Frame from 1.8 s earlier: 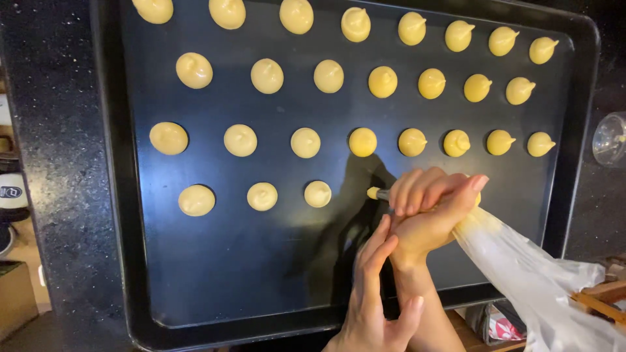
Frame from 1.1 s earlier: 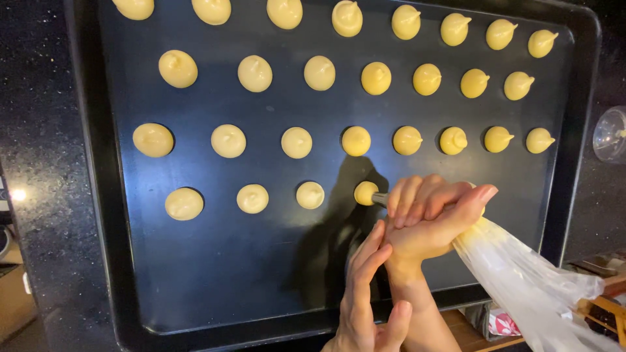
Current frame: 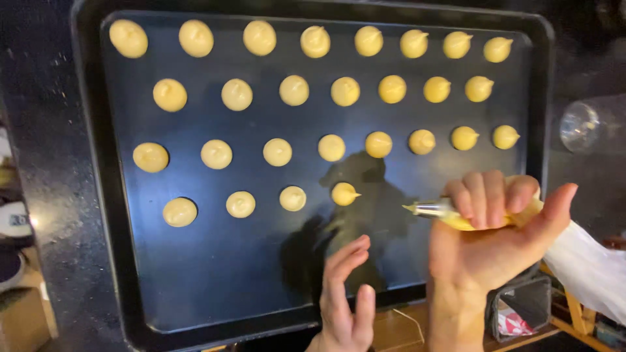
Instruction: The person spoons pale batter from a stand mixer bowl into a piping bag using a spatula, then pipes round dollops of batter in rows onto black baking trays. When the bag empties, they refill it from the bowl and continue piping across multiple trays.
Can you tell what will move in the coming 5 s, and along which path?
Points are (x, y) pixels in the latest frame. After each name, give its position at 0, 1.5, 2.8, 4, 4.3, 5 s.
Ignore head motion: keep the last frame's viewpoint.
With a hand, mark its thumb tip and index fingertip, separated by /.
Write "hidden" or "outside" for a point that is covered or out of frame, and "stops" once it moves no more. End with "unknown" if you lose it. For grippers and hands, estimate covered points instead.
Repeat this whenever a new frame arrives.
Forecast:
left hand: (370, 288)/(361, 256) outside (625, 82)/(583, 62) unknown
right hand: (576, 200)/(512, 226) outside outside unknown

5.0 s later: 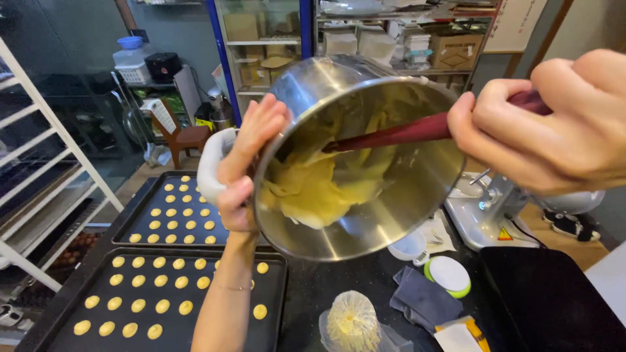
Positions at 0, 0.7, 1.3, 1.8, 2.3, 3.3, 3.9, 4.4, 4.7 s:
clear plastic piping bag: (354, 323) (354, 323) (354, 323) (354, 323) (354, 323) (354, 323) (354, 323) (326, 323) (335, 319)
steel mixer bowl: (352, 158) (384, 148) (380, 137) (377, 153) (370, 178) (341, 239) (352, 271) (355, 282) (355, 282)
spatula with dark red handle: (425, 129) (447, 121) (481, 117) (438, 217) (432, 287) (426, 312) (431, 297) (432, 308) (431, 309)
tall clear plastic cup: (352, 325) (352, 325) (352, 325) (352, 325) (352, 325) (352, 325) (352, 325) (324, 324) (333, 320)
left hand: (247, 179)/(278, 122) (282, 168)/(332, 111) (266, 164)/(315, 101) (300, 207)/(342, 125) (255, 215)/(309, 149) (271, 252)/(294, 232) (290, 273)/(306, 261) outside outside
right hand: (498, 108)/(482, 86) (515, 101)/(522, 83) (552, 132)/(542, 107) (490, 252)/(482, 219) (484, 322)/(468, 310) outside (475, 351)/(460, 332) outside/(466, 343) outside/(461, 339)

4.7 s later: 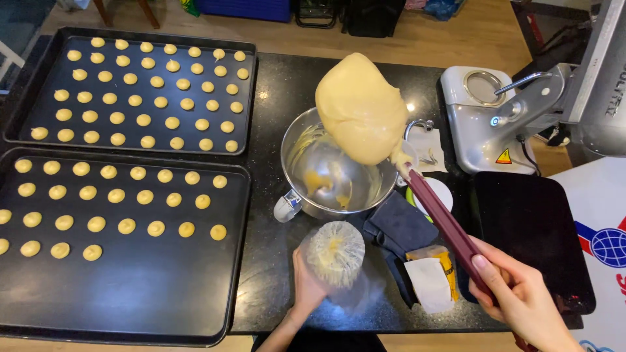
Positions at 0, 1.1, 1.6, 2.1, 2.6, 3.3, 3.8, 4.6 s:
clear plastic piping bag: (335, 254) (424, 216) (450, 188) (401, 165) (361, 163) (324, 176) (311, 220) (380, 237)
spatula with dark red handle: (432, 203) (553, 166) (537, 151) (487, 171) (537, 201) (412, 254) (536, 200) (422, 168)
tall clear plastic cup: (333, 257) (406, 202) (438, 178) (381, 155) (348, 162) (316, 185) (306, 226) (377, 237)
left hand: (343, 272)/(311, 241) (381, 199)/(347, 121) (402, 184)/(373, 100) (386, 177)/(346, 112) (362, 198)/(333, 138) (330, 202)/(296, 141) (318, 238)/(309, 195) (339, 213)/(316, 195)
right hand: (475, 261)/(461, 239) outside (623, 248)/outside (593, 291)/(588, 255) (609, 302)/(607, 273) (589, 235)/(571, 232) (561, 200)/(549, 195) (431, 173)/(405, 157)

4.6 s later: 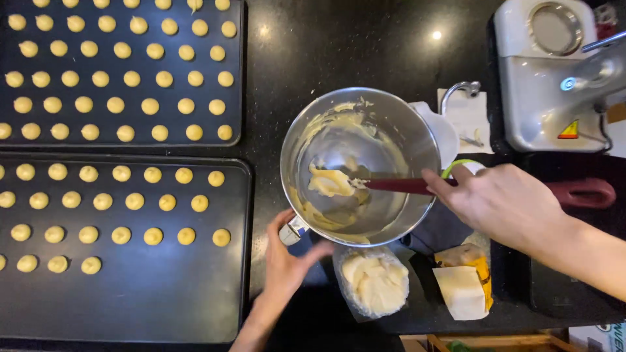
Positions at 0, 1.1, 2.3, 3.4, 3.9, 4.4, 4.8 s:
clear plastic piping bag: (374, 283) (367, 296) (295, 330) (282, 327) hidden hidden outside
spatula with dark red handle: (450, 187) (491, 267) (549, 239) (398, 260) stops
tall clear plastic cup: (370, 283) (361, 302) (291, 340) outside stops
left hand: (320, 239)/(286, 215) (351, 312)/(335, 272) (318, 328)/(263, 297) (214, 288)/(257, 269) unknown
right hand: (465, 199)/(424, 165) (552, 335)/(536, 318) outside (366, 325)/(358, 275) unknown

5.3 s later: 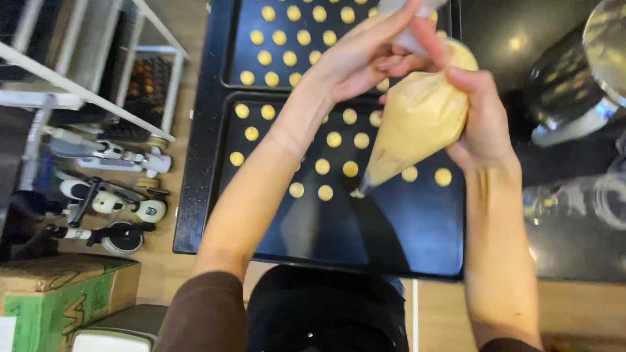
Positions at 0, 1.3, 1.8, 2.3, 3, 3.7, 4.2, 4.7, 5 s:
clear plastic piping bag: (421, 117) (387, 161) (389, 163) (394, 158) (410, 169) (401, 165) (402, 155) (422, 179) (425, 181)
left hand: (411, 9)/(430, 23) (360, 163)/(389, 162) (361, 164)/(388, 164) (362, 159)/(390, 159) (389, 174)/(416, 182) (381, 169)/(405, 172) (378, 159)/(408, 164) (384, 153)/(415, 162) (404, 182)/(428, 190)
right hand: (451, 68)/(411, 24) (406, 149)/(412, 160) (416, 155)/(412, 163) (425, 144)/(425, 151) (421, 147)/(416, 160) (425, 145)/(415, 171) (432, 142)/(425, 159) (463, 169)/(451, 178) (454, 166)/(441, 184)

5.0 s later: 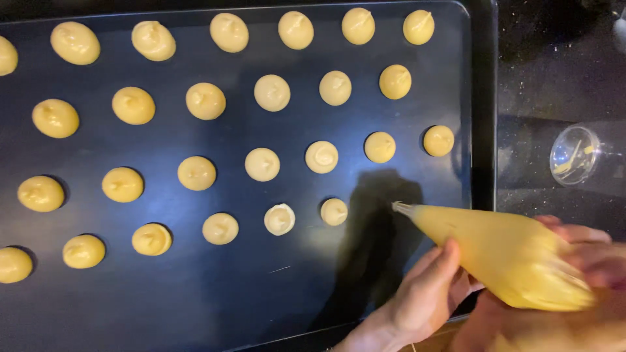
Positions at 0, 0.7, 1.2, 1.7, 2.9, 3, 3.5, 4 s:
clear plastic piping bag: (504, 254) (487, 255) (499, 246) hidden (522, 268) (525, 265) (578, 279) (544, 175)
left hand: (451, 248)/(490, 238) (432, 245)/(486, 236) (456, 266)/(491, 226) (523, 317)/(571, 274) (483, 275)/(522, 247) (500, 286)/(528, 246) (581, 336)/(572, 238) (484, 200)/(517, 166)
right hand: outside/(564, 289) (623, 276)/(554, 305) outside/(584, 270) unknown

